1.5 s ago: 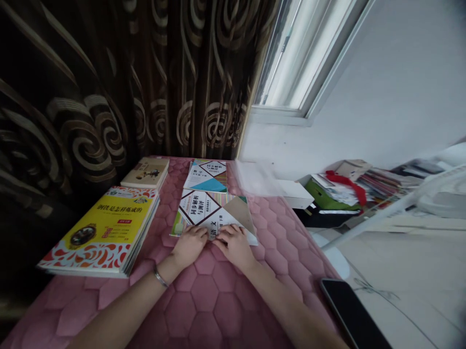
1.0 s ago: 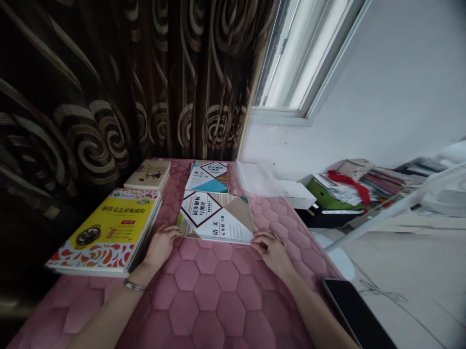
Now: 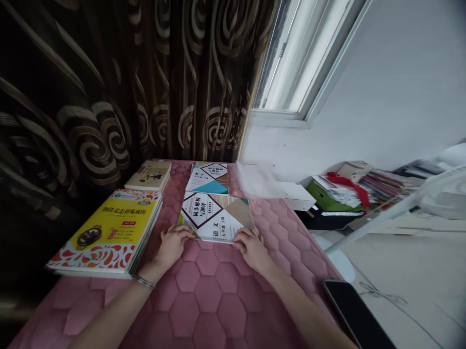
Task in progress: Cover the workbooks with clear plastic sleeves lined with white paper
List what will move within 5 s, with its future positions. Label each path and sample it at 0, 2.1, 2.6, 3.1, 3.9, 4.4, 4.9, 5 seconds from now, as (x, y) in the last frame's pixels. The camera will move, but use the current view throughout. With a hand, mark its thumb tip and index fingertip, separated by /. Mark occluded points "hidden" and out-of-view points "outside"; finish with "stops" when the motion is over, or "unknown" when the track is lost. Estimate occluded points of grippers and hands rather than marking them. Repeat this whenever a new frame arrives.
white and tan Chinese workbook: (217, 218) (215, 255) (214, 254) (213, 255) (118, 236) (112, 238) stops
left hand: (185, 236)/(194, 239) (183, 231)/(187, 223) (185, 232)/(183, 231) (181, 234)/(185, 236) (84, 229)/(89, 229) unknown
right hand: (236, 242)/(234, 245) (241, 274)/(250, 287) (242, 260)/(237, 267) (240, 259)/(239, 269) (140, 242)/(140, 251) (135, 243)/(138, 252) (138, 241)/(140, 253) (141, 239)/(141, 252)

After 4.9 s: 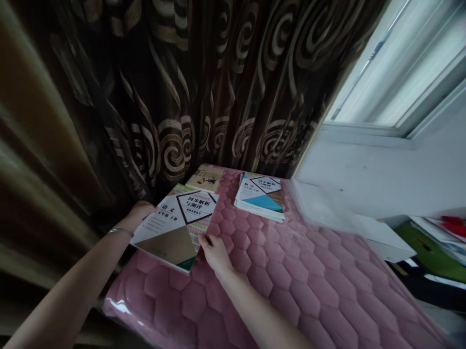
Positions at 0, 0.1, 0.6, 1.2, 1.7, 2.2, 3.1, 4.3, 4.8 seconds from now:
clear plastic book sleeve: hidden hidden hidden hidden (329, 202) (324, 204) (293, 263) (271, 261) (292, 275)
left hand: (159, 210)/(156, 211) (160, 210)/(156, 212) (153, 212)/(152, 215) (258, 256)/(259, 244) (257, 252)/(256, 240) (258, 254)/(258, 241) (259, 254)/(255, 236) (236, 238)/(239, 235) (220, 238)/(217, 228)
right hand: (199, 234)/(200, 245) (202, 232)/(201, 244) (200, 231)/(198, 242) (296, 262)/(285, 252) (318, 218)/(313, 215) (323, 210)/(318, 209) (330, 259)/(326, 259) (311, 258)/(311, 259) unknown

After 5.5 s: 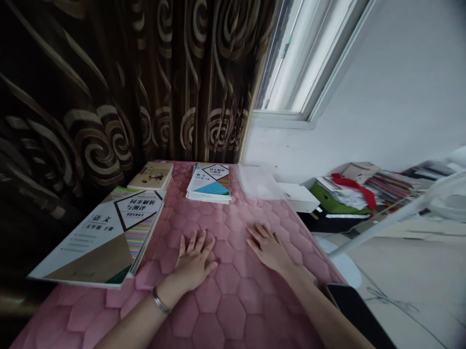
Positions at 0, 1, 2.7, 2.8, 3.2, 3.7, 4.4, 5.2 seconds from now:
white and blue math workbook: (210, 180) (209, 180) (228, 240) (229, 240) hidden hidden (258, 254) (259, 257)
clear plastic book sleeve: (233, 250) (227, 248) (202, 255) stops
left hand: (214, 263)/(215, 240) (213, 265)/(213, 240) (203, 268)/(209, 246) (204, 269)/(208, 246) (209, 269)/(208, 245) (224, 258)/(221, 240) (227, 271)/(223, 245) (226, 278)/(225, 247)
right hand: (251, 239)/(248, 227) (215, 195)/(213, 190) (239, 222)/(240, 227) (238, 225)/(237, 225) unknown

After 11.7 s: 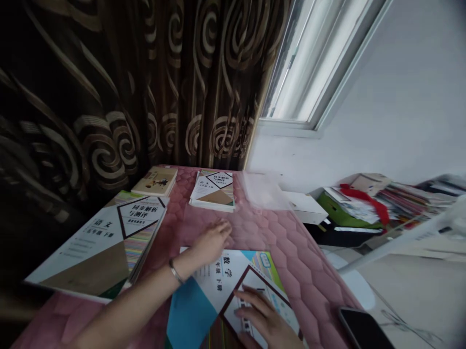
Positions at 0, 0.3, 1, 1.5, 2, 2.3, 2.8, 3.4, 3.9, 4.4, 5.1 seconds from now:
white and blue math workbook: (227, 299) (225, 302) (232, 304) (228, 302) (226, 301) (227, 302) (228, 302) (229, 303) (225, 301) (221, 300) (226, 278)
clear plastic book sleeve: (222, 231) (223, 228) (223, 228) (220, 228) (221, 227) (222, 228) (223, 228) (223, 228) (221, 229) (219, 229) (225, 211)
left hand: (227, 239)/(234, 228) (215, 261)/(215, 243) (206, 261)/(202, 240) (183, 259)/(183, 249) (182, 259)/(182, 248) (182, 257)/(185, 247) (184, 258)/(186, 248) (183, 259)/(186, 247) (183, 260)/(186, 247) (178, 251)/(184, 248) (185, 235)/(185, 239)
right hand: (245, 332)/(232, 318) outside/(222, 298) (258, 284)/(253, 262) (256, 288)/(253, 263) (255, 292)/(249, 268) (267, 253)/(264, 251) (262, 241)/(263, 249) (263, 241)/(263, 246) outside/(215, 330) (234, 325)/outside (205, 236)/(205, 224)

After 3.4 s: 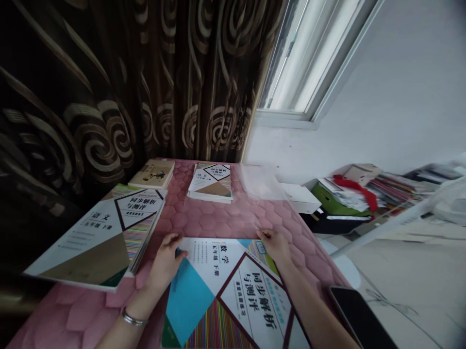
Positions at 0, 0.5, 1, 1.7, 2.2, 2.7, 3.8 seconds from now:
white and blue math workbook: (227, 289) (223, 286) (220, 285) (223, 265) (225, 260) (226, 258) (224, 263)
clear plastic book sleeve: (221, 219) (219, 220) (217, 220) (222, 202) (221, 207) hidden (214, 204)
left hand: (182, 250)/(184, 239) (182, 250)/(184, 239) (177, 242)/(183, 239) (183, 227)/(183, 231) (186, 215)/(184, 210) unknown
right hand: (258, 230)/(258, 235) outside/(214, 313) (232, 307)/(234, 331) (203, 227)/(202, 215) (199, 237)/(199, 226) (204, 233)/(205, 225) (204, 235)/(198, 227)

